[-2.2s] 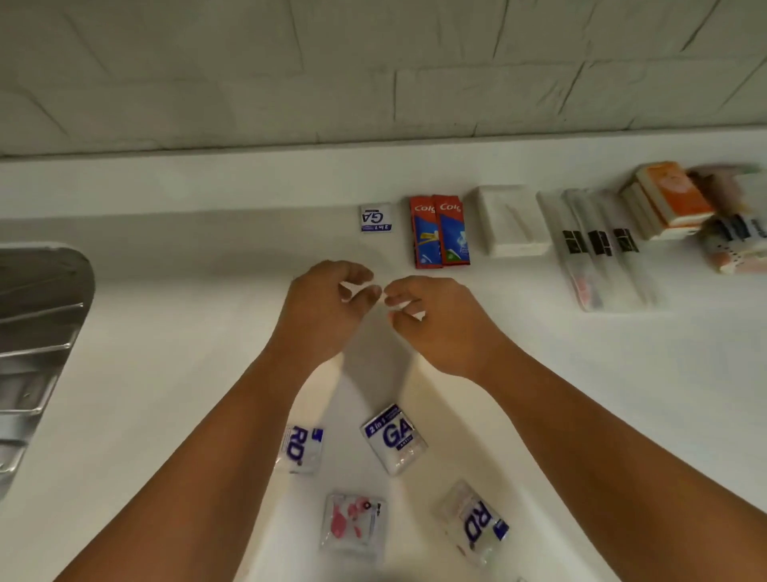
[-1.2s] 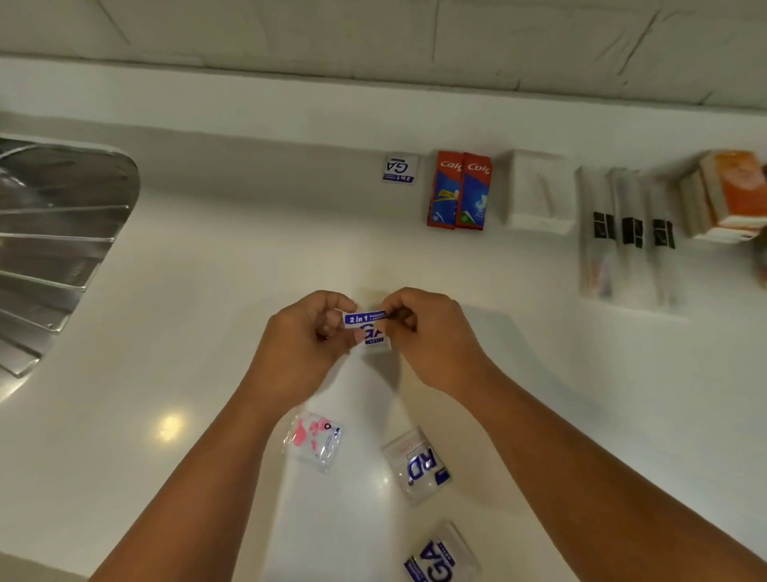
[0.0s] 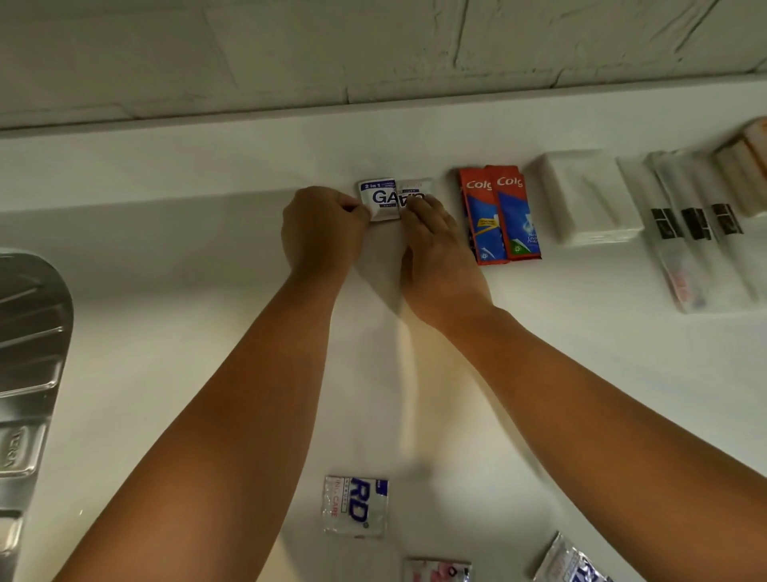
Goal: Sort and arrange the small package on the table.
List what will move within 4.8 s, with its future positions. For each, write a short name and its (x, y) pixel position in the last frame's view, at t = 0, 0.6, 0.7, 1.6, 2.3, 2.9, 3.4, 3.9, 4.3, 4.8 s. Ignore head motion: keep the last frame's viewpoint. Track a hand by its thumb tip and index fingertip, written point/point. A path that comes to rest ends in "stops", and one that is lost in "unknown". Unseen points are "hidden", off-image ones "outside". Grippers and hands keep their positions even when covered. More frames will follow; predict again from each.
white and blue RD sachet: (356, 505) (356, 505) (356, 505) (356, 503) (382, 272) (378, 201) stops
left hand: (367, 204)/(362, 205) (364, 296)/(366, 280) (349, 342)/(354, 321) (347, 512)/(344, 474) (363, 293)/(366, 295) (370, 207)/(369, 215) (367, 201)/(363, 214) (399, 339)/(402, 325) (406, 573)/(416, 528) outside/(412, 548)
right hand: (417, 247)/(409, 209) (408, 305)/(400, 277) (401, 346)/(392, 317) (369, 501)/(365, 485) (411, 289)/(403, 292) (414, 232)/(403, 210) (408, 229)/(403, 204) (439, 347)/(427, 314) (474, 572)/(446, 515) outside/(452, 569)

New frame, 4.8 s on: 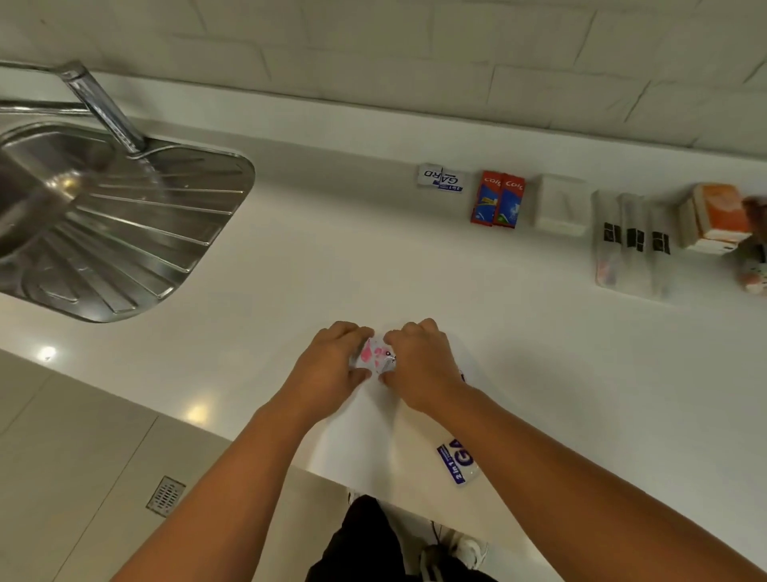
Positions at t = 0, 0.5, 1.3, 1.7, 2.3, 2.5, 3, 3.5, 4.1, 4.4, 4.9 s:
white sachet with pink print: (376, 355) (384, 290) (448, 175) (455, 180) stops
white and blue RD sachet: (451, 385) (451, 385) (451, 385) (451, 385) (451, 385) (451, 385) (451, 385) (453, 384) (438, 299) (426, 233) (426, 168)
left hand: (369, 370)/(369, 329) (380, 288)/(380, 286) (434, 163)/(432, 163) (450, 165)/(444, 161) (444, 150)/(440, 148) (442, 172)/(446, 175) (450, 334)/(450, 319) (454, 403)/(443, 367) (424, 306)/(422, 297) (411, 238)/(412, 236) (420, 173)/(419, 172)
right hand: (375, 365)/(386, 346) (397, 294)/(393, 308) (454, 201)/(462, 180) (456, 197)/(461, 177) (445, 187)/(461, 171) (458, 198)/(461, 189) (471, 354)/(469, 331) (475, 400)/(466, 375) (448, 300)/(448, 306) (436, 232)/(432, 232) (440, 195)/(451, 171)

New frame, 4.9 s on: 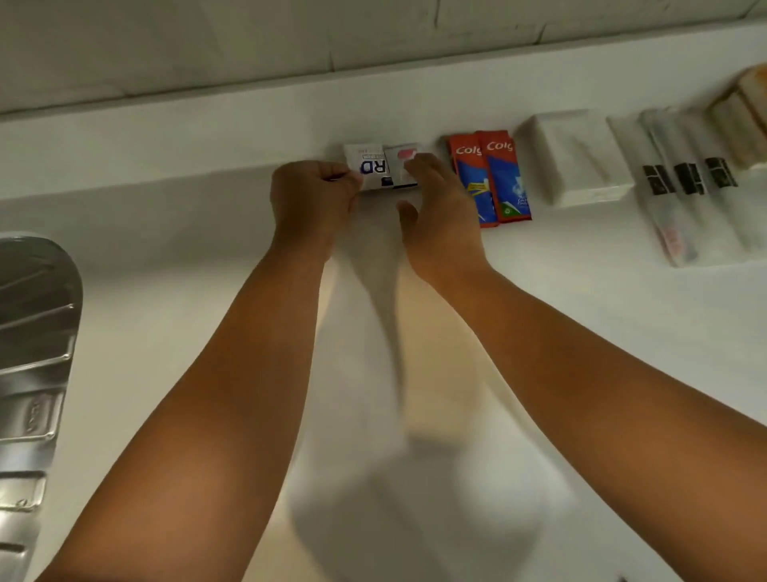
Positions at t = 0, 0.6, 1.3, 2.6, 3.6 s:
white and blue RD sachet: (368, 167) (369, 165) (385, 178) (385, 178) hidden
white and blue GA sachet: outside outside outside outside (405, 156)
left hand: (361, 177)/(361, 178) (359, 170)/(354, 179) (473, 303)/(470, 286) outside (396, 158)/(389, 159)
right hand: (406, 204)/(409, 158) (415, 184)/(408, 150) (517, 303)/(509, 262) (624, 577)/(599, 570) (441, 193)/(428, 152)

